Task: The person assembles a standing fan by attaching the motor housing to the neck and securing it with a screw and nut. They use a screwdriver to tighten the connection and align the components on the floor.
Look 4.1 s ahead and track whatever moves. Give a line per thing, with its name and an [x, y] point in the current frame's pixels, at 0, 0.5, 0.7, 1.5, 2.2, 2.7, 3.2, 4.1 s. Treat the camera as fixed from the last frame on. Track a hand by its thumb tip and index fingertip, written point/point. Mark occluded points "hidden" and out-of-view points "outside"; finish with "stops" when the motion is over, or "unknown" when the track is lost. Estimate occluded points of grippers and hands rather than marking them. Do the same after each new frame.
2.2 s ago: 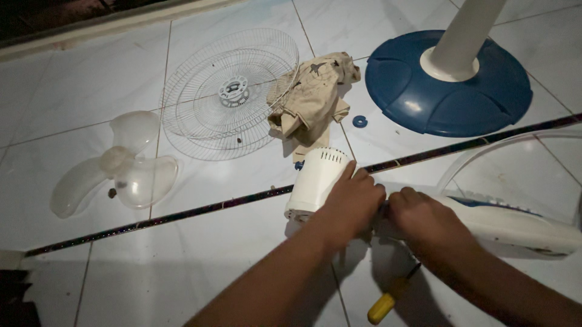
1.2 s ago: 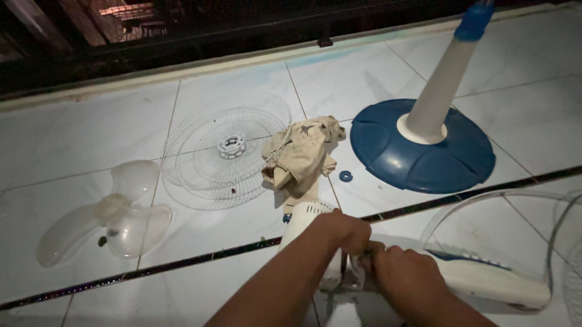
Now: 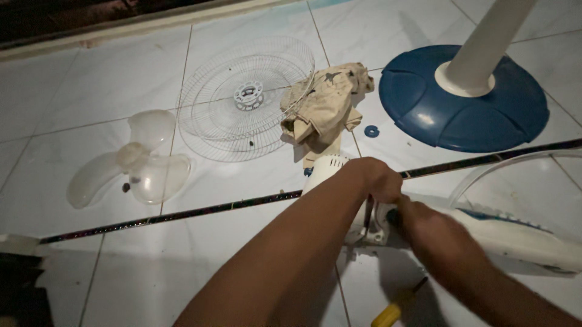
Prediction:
white fan motor housing: [325, 177] [328, 174] [330, 172] [333, 171] [333, 172] [331, 187] [341, 182] [364, 157]
white fan neck with control panel: [484, 233] [495, 237] [499, 237] [499, 238] [501, 236] [489, 238] [490, 245] [491, 215]
left hand: [397, 205]/[382, 200] [406, 208]/[383, 200] [408, 204]/[384, 200] [395, 208]/[387, 203] [398, 204]/[387, 202] [379, 260]/[381, 203] [381, 255]/[395, 189] [361, 193]/[370, 141]
right hand: [404, 228]/[401, 213] [407, 240]/[399, 204] [402, 230]/[406, 215] [404, 228]/[395, 203] [406, 228]/[425, 220] [481, 264]/[464, 212] [488, 273]/[467, 234] [412, 200]/[416, 174]

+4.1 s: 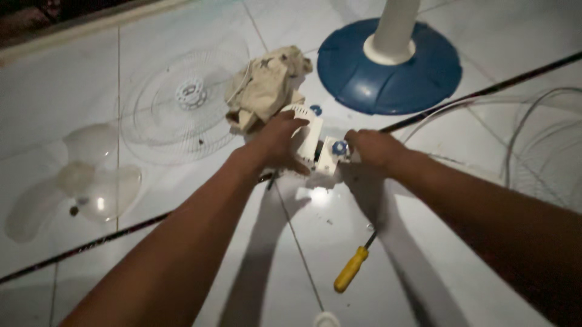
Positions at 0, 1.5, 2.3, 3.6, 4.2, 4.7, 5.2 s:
white fan motor housing: [300, 136] [291, 125] [292, 129] [282, 129] stops
white fan neck with control panel: [414, 168] [432, 168] [429, 165] [416, 157] [429, 158] [440, 168] [434, 170]
bolt with blue knob: [339, 148] hidden [347, 142] [363, 179] [387, 231] stops
left hand: [303, 171]/[304, 121] [330, 177]/[342, 139] [337, 166]/[344, 140] [329, 177]/[338, 137] stops
right hand: [349, 169]/[350, 144] [332, 158]/[336, 151] [344, 150]/[353, 151] [357, 187]/[361, 184] [380, 181]/[383, 146] [394, 184]/[402, 148] [383, 185]/[397, 152]

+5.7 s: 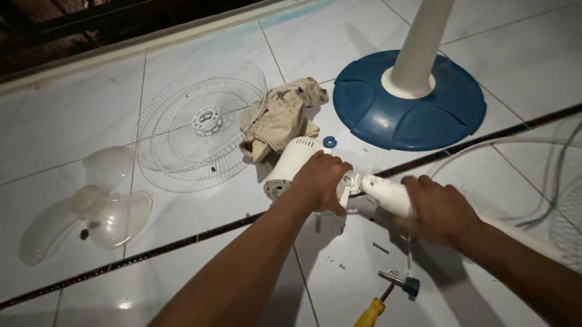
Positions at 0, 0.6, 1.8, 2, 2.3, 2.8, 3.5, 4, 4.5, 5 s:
white fan neck with control panel: [457, 218] [444, 208] [435, 210] [435, 210] [435, 210] [435, 210] [440, 214] stops
bolt with blue knob: [403, 284] [403, 284] [385, 186] [367, 179] [371, 176] [382, 168] [394, 167] [393, 169] [380, 172] [358, 190]
left hand: [339, 216]/[346, 173] [339, 218]/[352, 176] [352, 208]/[354, 187] [350, 206]/[357, 184] [353, 207]/[359, 185] [345, 224]/[358, 193] [338, 216]/[354, 186] [332, 213]/[345, 183] [334, 218]/[347, 188] [335, 222]/[345, 189]
right hand: [397, 225]/[408, 188] [373, 217]/[376, 187] [379, 200]/[390, 187] [369, 184]/[370, 172] [379, 175]/[381, 172] [395, 164]/[391, 160] [394, 169]/[399, 164] [393, 171]/[398, 167] [390, 174]/[382, 166] [365, 190]/[359, 182]

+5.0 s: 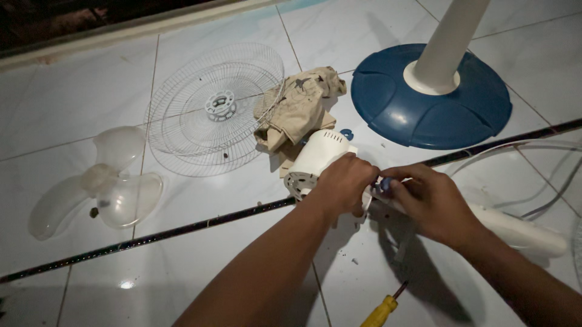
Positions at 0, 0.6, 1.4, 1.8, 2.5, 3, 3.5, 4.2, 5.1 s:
white fan neck with control panel: [468, 220] [468, 220] [468, 220] [468, 220] [463, 216] [462, 225] [476, 226] [466, 224] [471, 232]
bolt with blue knob: [384, 185] [383, 180] [372, 187] [372, 187] [377, 185] [372, 193] [377, 182] [373, 181] hidden
left hand: [355, 216]/[368, 184] [359, 210]/[371, 168] [359, 218]/[377, 165] [357, 217]/[374, 158] [359, 213]/[381, 157] [372, 212]/[375, 183] [360, 220]/[364, 184] [357, 219]/[364, 183] [389, 204]/[370, 190]
right hand: [392, 185]/[385, 177] [385, 181]/[391, 178] [383, 210]/[377, 201] [383, 213]/[383, 200] [376, 190]/[393, 176] [387, 233]/[393, 190] [384, 196]/[389, 191] [378, 205]/[383, 193] [390, 189]/[405, 183]

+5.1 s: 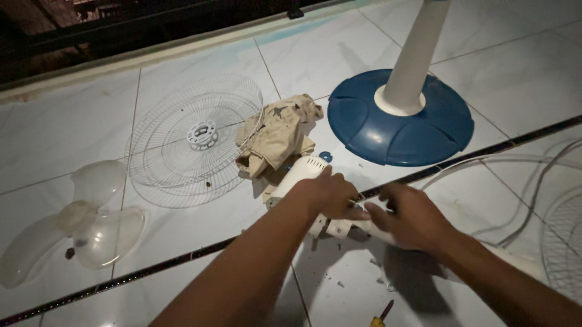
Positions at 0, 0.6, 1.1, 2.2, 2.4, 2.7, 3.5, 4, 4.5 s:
white fan motor housing: [299, 182] [302, 180] [301, 182] [308, 195] [307, 226] [306, 243] [319, 284] [312, 262] [305, 258]
white fan neck with control panel: [441, 243] [451, 246] [438, 241] [436, 229] [439, 233] [441, 238] [449, 250] [443, 241] [444, 239]
bolt with blue knob: hidden hidden [352, 223] [353, 236] hidden hidden hidden hidden hidden
left hand: [368, 222]/[351, 209] [364, 234]/[346, 211] [359, 247]/[355, 215] [316, 230]/[292, 173] [310, 265]/[286, 193] [304, 280]/[286, 214] [346, 259]/[345, 245] [348, 254]/[349, 241] [354, 257]/[345, 235]
right hand: [366, 208]/[380, 201] [381, 227]/[397, 215] [383, 252]/[382, 227] [385, 249]/[381, 208] [379, 250]/[376, 204] [377, 263]/[375, 218] [385, 288]/[376, 242] [379, 279]/[374, 241] [380, 273]/[376, 233]

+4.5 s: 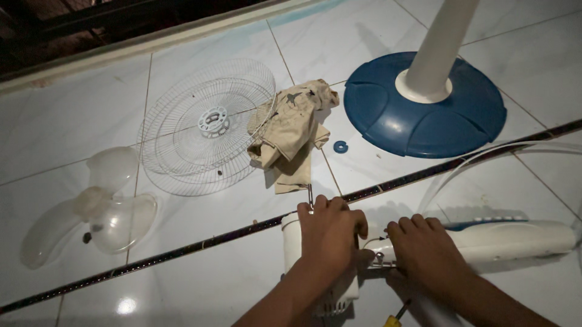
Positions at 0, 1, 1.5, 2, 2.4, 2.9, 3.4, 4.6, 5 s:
white fan motor housing: [316, 260] [312, 253] [322, 259] [323, 259] [322, 260] [322, 264] [324, 253] [333, 169] [352, 172]
white fan neck with control panel: [469, 244] [467, 242] [467, 242] [467, 242] [467, 242] [470, 241] [468, 234] [452, 257] [466, 264]
bolt with blue knob: hidden hidden hidden hidden hidden hidden hidden [363, 234] [340, 273]
blue plastic ring nut: [340, 146] [353, 161] [380, 263] [381, 258] [404, 320] [376, 285] stops
left hand: [370, 261]/[360, 238] [362, 248]/[357, 233] [360, 243]/[357, 235] [358, 251]/[361, 242] [359, 252]/[360, 243] [371, 247]/[366, 227] [375, 238]/[371, 224] [370, 226]/[381, 240] [346, 268]/[340, 274]
right hand: [396, 278]/[393, 235] [346, 168]/[352, 149] [382, 275]/[375, 246] [380, 281]/[377, 247] [406, 303]/[403, 276] [395, 277]/[396, 242] [400, 273]/[397, 238] [390, 230]/[379, 230] [397, 238]/[400, 244]

